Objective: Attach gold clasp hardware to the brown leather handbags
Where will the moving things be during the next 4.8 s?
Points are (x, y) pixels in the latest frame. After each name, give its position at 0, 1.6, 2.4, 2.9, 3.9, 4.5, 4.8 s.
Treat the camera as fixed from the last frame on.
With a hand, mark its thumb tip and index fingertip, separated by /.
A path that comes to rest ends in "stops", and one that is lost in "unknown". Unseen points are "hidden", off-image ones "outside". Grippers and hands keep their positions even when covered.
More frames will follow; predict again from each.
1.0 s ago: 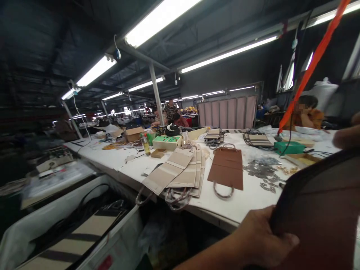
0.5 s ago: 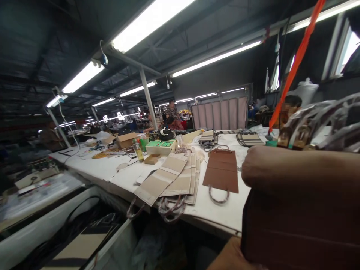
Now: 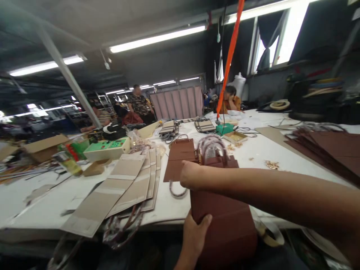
stack of brown leather bag panels: (222, 214) (221, 207) stops
brown leather bag panel with handles: hidden (222, 193) (223, 198) (225, 203) (225, 208) stops
small gold clasp: hidden (281, 164) (292, 169) (210, 175) (204, 180) (203, 180) (201, 180)
left hand: (209, 217)/(204, 208) (202, 171)/(197, 171) (197, 168)/(192, 169) (197, 175)/(198, 177) (195, 179)/(199, 180) stops
right hand: (183, 180)/(185, 182) (282, 164)/(284, 165) (292, 168)/(290, 166) (210, 175)/(211, 177) (204, 181)/(205, 183) (203, 182)/(203, 184) (202, 181)/(202, 181)

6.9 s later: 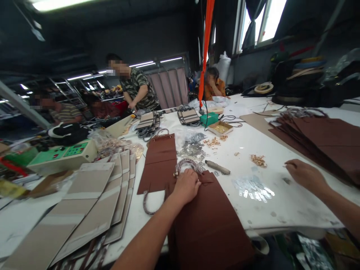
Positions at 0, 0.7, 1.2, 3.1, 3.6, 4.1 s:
brown leather bag panel with handles: (208, 224) (207, 232) (209, 226) (186, 194) (193, 201) (200, 208)
left hand: (200, 181)/(198, 182) (210, 169)/(211, 176) (207, 182)/(202, 179) (213, 206)/(208, 206) unknown
right hand: (287, 165)/(284, 168) (202, 181)/(197, 179) (215, 179)/(214, 181) unknown

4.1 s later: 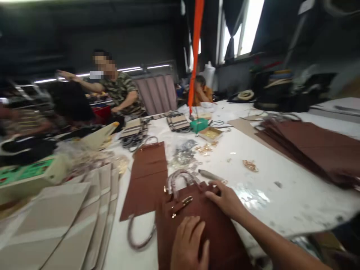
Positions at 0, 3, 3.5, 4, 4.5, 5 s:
brown leather bag panel with handles: (202, 234) (197, 247) stops
small gold clasp: hidden (198, 242) (198, 234) (198, 236) (203, 229) (204, 230)
left hand: (203, 237)/(206, 221) (207, 253)/(199, 238) (201, 241)/(198, 232) (202, 240)/(200, 235) (204, 234)/(200, 224) (205, 235)/(202, 229)

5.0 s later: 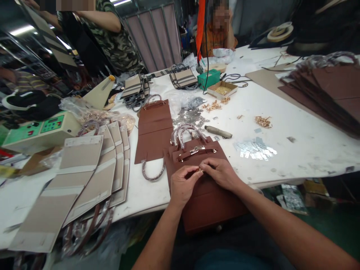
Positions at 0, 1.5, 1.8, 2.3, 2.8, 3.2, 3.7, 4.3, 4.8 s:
small gold clasp: (201, 170) (188, 145) (205, 149) (202, 157) (198, 159) (199, 158) (199, 160) stops
left hand: (201, 172)/(199, 169) (187, 157)/(179, 153) (187, 160)/(186, 153) (185, 162)/(190, 158) (186, 169)/(190, 160) stops
right hand: (202, 166)/(202, 172) (193, 145)/(189, 145) (208, 150)/(205, 149) (205, 158)/(197, 156) (200, 161)/(195, 159) (202, 160)/(196, 159) (203, 161)/(198, 161) stops

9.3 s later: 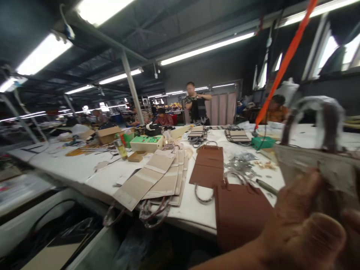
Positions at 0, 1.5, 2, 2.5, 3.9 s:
small gold clasp: hidden hidden (297, 179) (248, 188) (238, 191)

